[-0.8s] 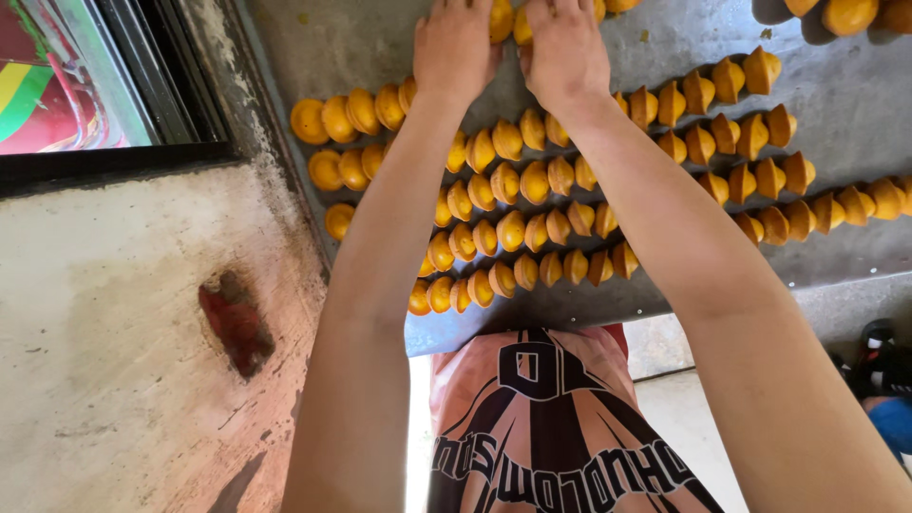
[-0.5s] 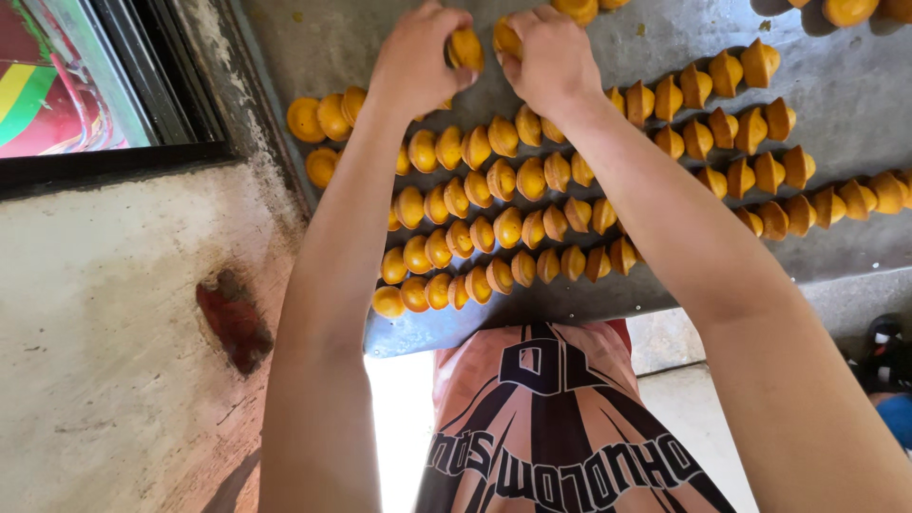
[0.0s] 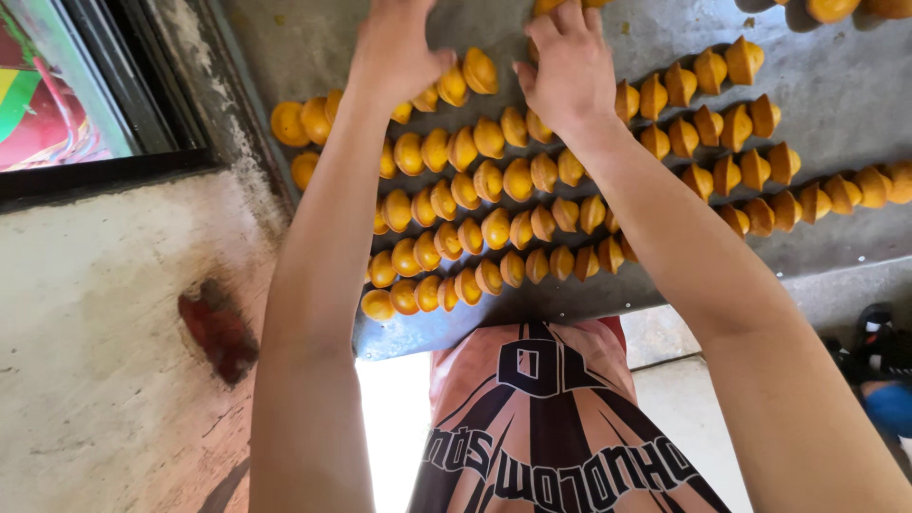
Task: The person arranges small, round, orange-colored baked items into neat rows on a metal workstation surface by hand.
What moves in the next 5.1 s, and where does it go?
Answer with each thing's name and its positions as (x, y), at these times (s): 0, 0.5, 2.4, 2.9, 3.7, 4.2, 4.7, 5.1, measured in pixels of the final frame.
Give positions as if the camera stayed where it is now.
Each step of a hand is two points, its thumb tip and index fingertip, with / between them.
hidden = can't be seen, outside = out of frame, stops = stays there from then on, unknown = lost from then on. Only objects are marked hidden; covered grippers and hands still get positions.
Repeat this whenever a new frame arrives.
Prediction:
round orange pastry: hidden outside hidden (507, 69) stops
round orange pastry: hidden hidden (571, 32) (558, 55) (558, 55) (558, 55) (558, 55) hidden
round orange pastry: hidden hidden hidden (623, 10) (632, 20) (621, 39) stops
left hand: (449, 62)/outside outside (544, 78)/(536, 32) unknown
right hand: (521, 70)/(530, 39) (590, 24)/(595, 11) (568, 54)/(581, 26) (613, 29)/outside (627, 31)/(640, 9) unknown

